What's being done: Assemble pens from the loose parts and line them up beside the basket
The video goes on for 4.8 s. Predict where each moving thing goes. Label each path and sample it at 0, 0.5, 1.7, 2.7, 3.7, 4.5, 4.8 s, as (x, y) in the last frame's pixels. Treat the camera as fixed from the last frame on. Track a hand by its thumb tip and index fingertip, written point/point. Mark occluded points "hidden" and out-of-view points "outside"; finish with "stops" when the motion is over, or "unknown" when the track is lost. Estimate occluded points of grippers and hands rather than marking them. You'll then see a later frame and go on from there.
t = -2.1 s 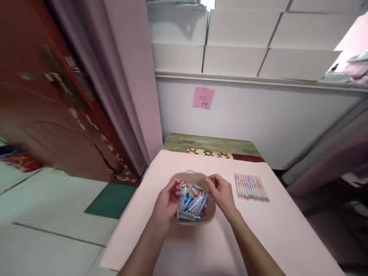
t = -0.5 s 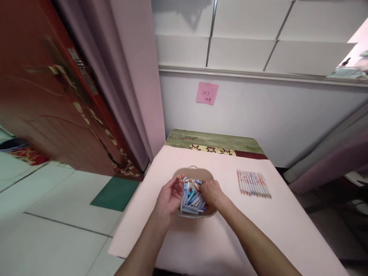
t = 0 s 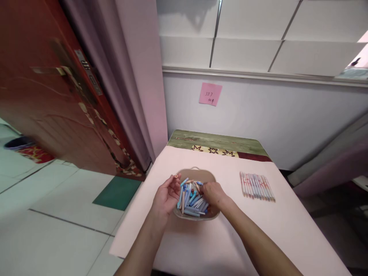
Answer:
peach patterned pen with orange end: (177, 176) (177, 177) (188, 181) (195, 182) (177, 181) (165, 180) (165, 181)
white pen refill: hidden hidden (218, 182) (210, 188) (190, 182) (178, 179) (179, 180)
left hand: (175, 178)/(175, 175) (176, 179)/(177, 177) (187, 181)/(189, 180) (197, 183)/(198, 182) (178, 182)/(176, 181) (165, 182)/(162, 182) (166, 182)/(163, 182)

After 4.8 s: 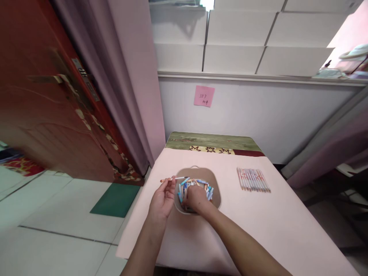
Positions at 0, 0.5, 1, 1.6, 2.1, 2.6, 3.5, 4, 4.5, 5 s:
peach patterned pen with orange end: (167, 179) (169, 177) (177, 175) (185, 176) (200, 179) (202, 179) (203, 181) (201, 181) (201, 182) (204, 184)
white pen refill: (181, 178) (183, 178) (191, 177) (197, 179) hidden hidden hidden hidden hidden hidden
left hand: (169, 181)/(166, 181) (172, 178)/(171, 177) (179, 176)/(178, 175) (187, 176)/(187, 176) (196, 176)/(196, 177) (200, 176)/(199, 177) (201, 177)/(198, 177) (202, 178)/(198, 177) (201, 179)/(198, 178) (204, 180)/(205, 181)
right hand: (183, 204)/(188, 200) (209, 184)/(210, 186) (215, 182)/(215, 181) (213, 184)/(213, 183) (213, 184)/(215, 182) (214, 184)/(213, 187) (212, 189)/(213, 188) (212, 187)/(211, 193) (211, 190)/(211, 197) (211, 192)/(212, 194)

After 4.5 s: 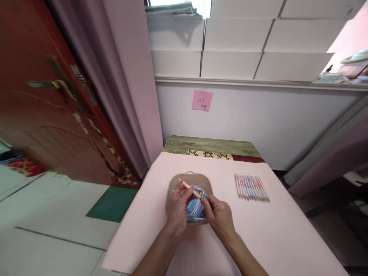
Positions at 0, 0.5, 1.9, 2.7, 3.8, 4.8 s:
peach patterned pen with orange end: (193, 191) (197, 195) (247, 196) (249, 202) outside (203, 271)
left hand: (193, 188)/(191, 187) (196, 189)/(197, 190) (179, 182)/(178, 181) (199, 188)/(200, 187) (190, 214)/(189, 207) (191, 214)/(190, 208)
right hand: (203, 200)/(203, 207) (203, 202)/(205, 204) (233, 203)/(232, 199) (232, 209)/(228, 207) (212, 256)/(208, 252) (208, 255)/(208, 248)

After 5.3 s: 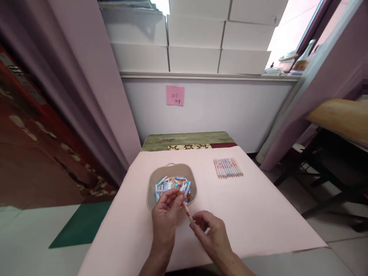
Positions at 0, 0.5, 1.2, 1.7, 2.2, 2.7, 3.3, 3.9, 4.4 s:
peach patterned pen with orange end: (187, 210) (215, 166) (214, 166) (228, 183) (249, 186) (249, 192) stops
left hand: (183, 195)/(179, 188) (156, 221)/(139, 208) (153, 220)/(145, 210) (154, 219)/(146, 210) (156, 218)/(148, 210) (154, 222)/(147, 212) (150, 225)/(144, 215) stops
right hand: (192, 225)/(193, 224) (219, 177)/(220, 180) (217, 171)/(217, 173) (234, 192)/(234, 195) (256, 197)/(256, 200) (240, 193)/(241, 191) (174, 188)/(172, 189) (163, 189)/(160, 191) (172, 180)/(173, 180)

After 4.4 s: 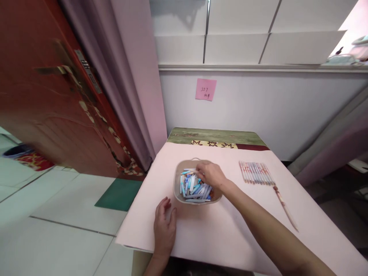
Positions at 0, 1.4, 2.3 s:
peach pen barrel: hidden (222, 153) (214, 167)
left hand: (174, 210)/(169, 200) (202, 177)/(202, 178) (196, 149)/(192, 153)
right hand: (198, 173)/(198, 173) (225, 152)/(219, 154) (218, 171)/(216, 173)

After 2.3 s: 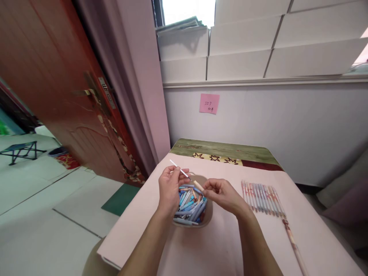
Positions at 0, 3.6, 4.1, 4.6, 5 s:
peach pen barrel: (200, 187) (216, 172) stops
white pen refill: (179, 168) (214, 159) stops
left hand: (181, 166)/(179, 169) (191, 191)/(193, 191) unknown
right hand: (203, 192)/(202, 195) (215, 174)/(216, 174) stops

